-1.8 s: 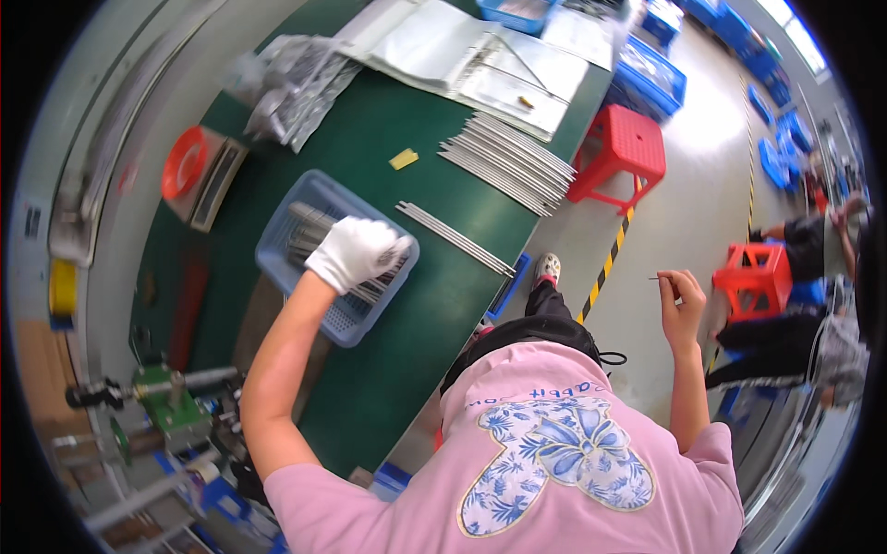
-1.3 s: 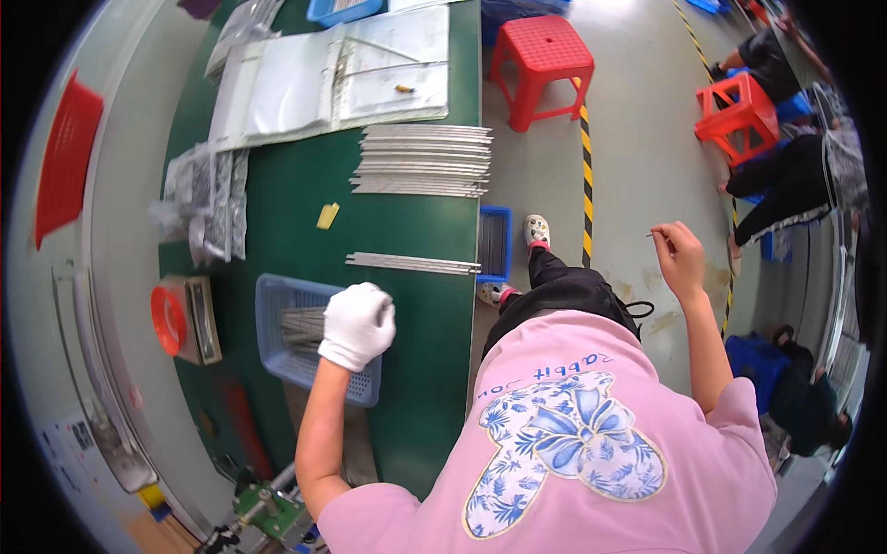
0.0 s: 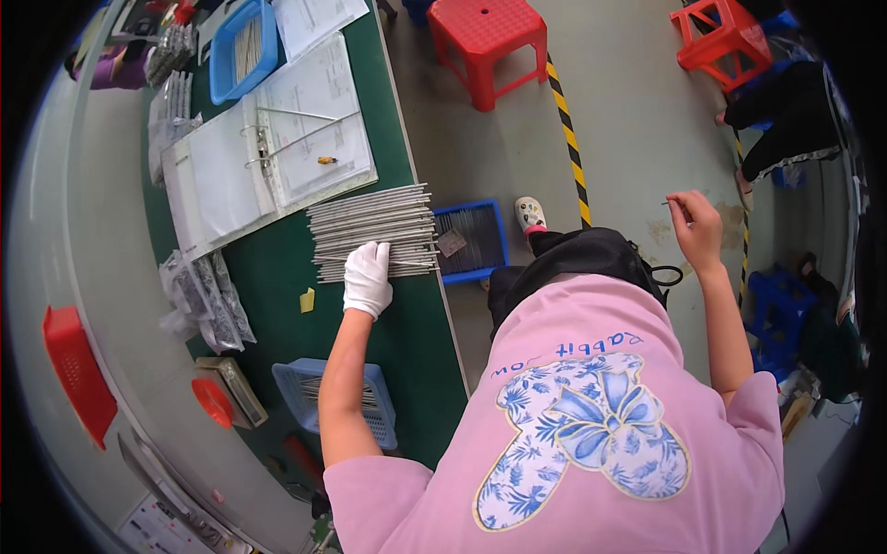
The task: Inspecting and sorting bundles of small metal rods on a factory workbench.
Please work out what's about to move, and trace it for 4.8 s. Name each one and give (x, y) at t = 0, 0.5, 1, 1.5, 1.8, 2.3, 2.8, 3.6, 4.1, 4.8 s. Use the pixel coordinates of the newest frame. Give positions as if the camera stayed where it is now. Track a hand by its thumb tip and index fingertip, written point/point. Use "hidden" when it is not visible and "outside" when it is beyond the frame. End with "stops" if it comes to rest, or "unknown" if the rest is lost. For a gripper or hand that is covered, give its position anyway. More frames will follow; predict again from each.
bundle of thin metal rods: (377, 263) (372, 274) (338, 324) (370, 370) (385, 382) (401, 379) (404, 392) (401, 382) stops
small thin metal pin: (667, 204) (666, 203) (616, 211) (550, 255) (431, 366) (404, 390) (380, 413) stops
left hand: (380, 271)/(386, 250) (384, 275)/(386, 267) (359, 298)/(358, 311) (365, 345)/(372, 363) (380, 359)/(386, 378) (394, 365)/(399, 371) (405, 381)/(395, 375) (404, 375)/(396, 369) (407, 371)/(397, 365) (398, 376)/(394, 367)
right hand: (674, 200)/(673, 198) (672, 202)/(672, 199) (622, 208)/(623, 206) (554, 251)/(553, 249) (443, 361)/(433, 364) (407, 381)/(397, 387) (390, 406)/(380, 412) (379, 400)/(372, 406) (384, 401)/(377, 404) (372, 404)/(366, 408)

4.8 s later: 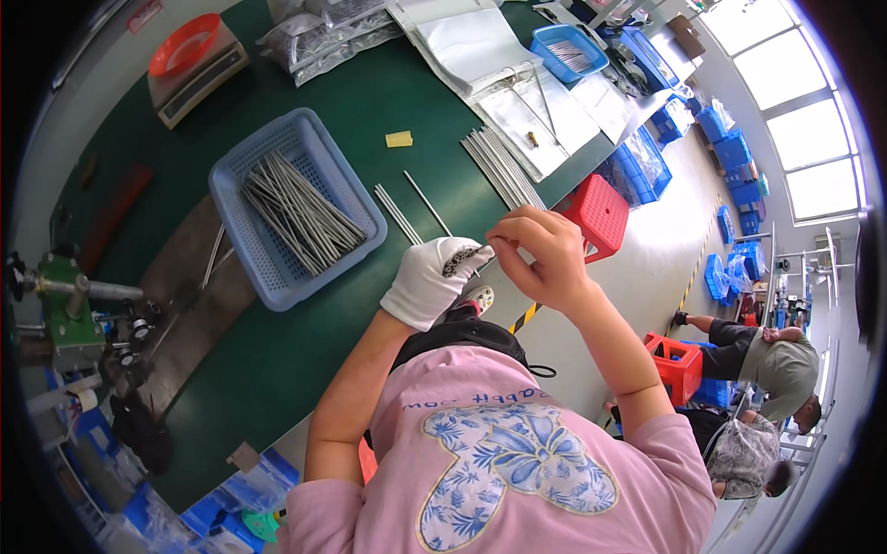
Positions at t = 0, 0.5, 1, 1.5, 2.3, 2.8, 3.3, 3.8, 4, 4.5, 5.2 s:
bundle of thin metal rods: (460, 260) (460, 258) (458, 259) (460, 260) (456, 260) (455, 258) (458, 257) (454, 258) (444, 272) (458, 277) (470, 260)
small thin metal pin: (485, 247) (482, 244) (480, 243) (477, 243) (464, 248) (464, 244) (469, 244) hidden hidden hidden hidden
small brass-colored gauge tool: (532, 138) (532, 138) (532, 138) (532, 138) (532, 138) (532, 138) (532, 138) (532, 138) (532, 138) (531, 129) (483, 249)
right hand: (497, 241)/(499, 236) (501, 239)/(498, 236) (496, 245)/(495, 239) (489, 243)/(490, 239) (478, 249)/(477, 243) (480, 245)/(478, 239) (482, 246)/(484, 242) (494, 259)/(489, 228) (526, 207)/(523, 202) (528, 135)/(528, 129) (492, 250)/(483, 231)

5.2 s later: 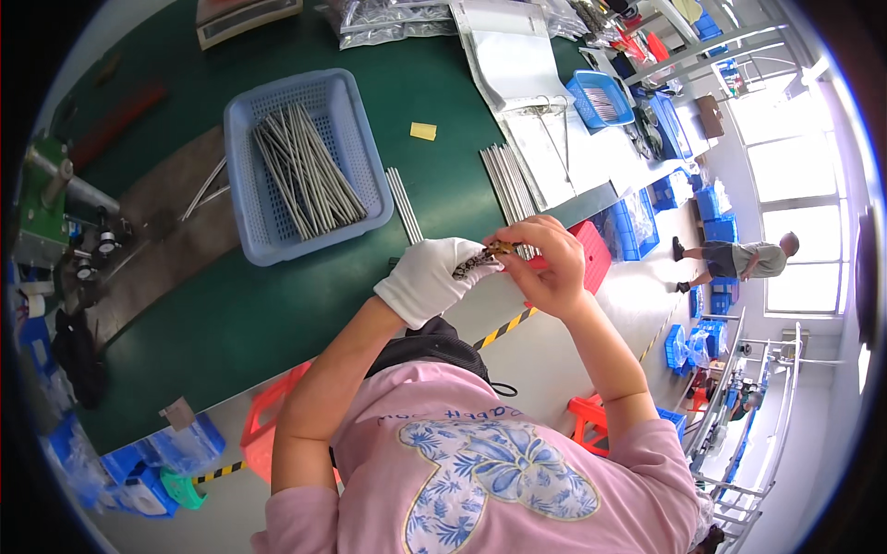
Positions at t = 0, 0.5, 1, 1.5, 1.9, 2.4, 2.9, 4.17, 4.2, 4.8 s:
bundle of thin metal rods: (471, 263) (480, 262) (486, 261) (484, 266) (473, 262) (449, 273) (447, 262) (458, 268) stops
small brass-colored gauge tool: (504, 249) (508, 252) (507, 252) (500, 257) (486, 251) (529, 190) (554, 155) stops
left hand: (489, 271)/(485, 256) (498, 269)/(490, 260) (501, 266)/(492, 255) (496, 271)/(488, 260) (488, 269)/(482, 259) (475, 273)/(471, 269) (471, 266)/(476, 258) (479, 268)/(476, 259) stops
right hand: (501, 257)/(500, 235) (507, 255)/(509, 238) (517, 252)/(515, 237) (511, 257)/(505, 246) (507, 253)/(492, 242) (536, 211)/(542, 217) (496, 255)/(491, 237) (491, 262)/(485, 255) stops

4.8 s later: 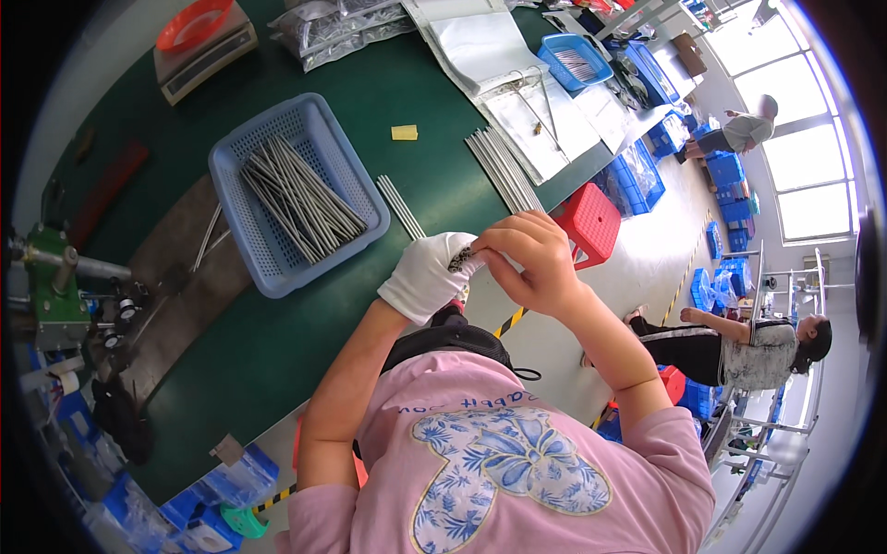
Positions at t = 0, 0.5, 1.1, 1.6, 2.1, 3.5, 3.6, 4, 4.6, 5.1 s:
right hand: (487, 254)/(483, 246) (484, 252)/(475, 245) (483, 258)/(475, 252) (479, 260)/(474, 251) (484, 257)/(478, 250) (476, 260)/(468, 251) stops

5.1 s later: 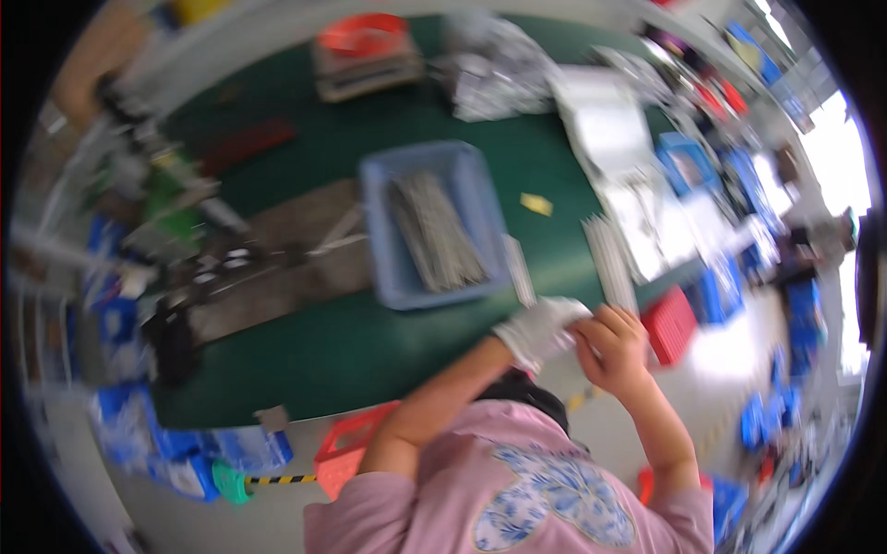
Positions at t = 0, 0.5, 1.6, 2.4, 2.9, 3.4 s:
bundle of thin metal rods: (565, 327) (533, 275) (531, 344) (532, 326) (544, 331) (545, 336)
left hand: (576, 337)/(583, 321) (547, 257)/(543, 269) (509, 320)/(526, 328) (560, 320)/(538, 331) (571, 328)/(554, 337) (568, 336)/(556, 334)
right hand: (583, 340)/(578, 331) (589, 305)/(591, 317) (517, 340)/(524, 336) (573, 361)/(573, 355) (581, 337)/(586, 329) (580, 335)/(580, 329)

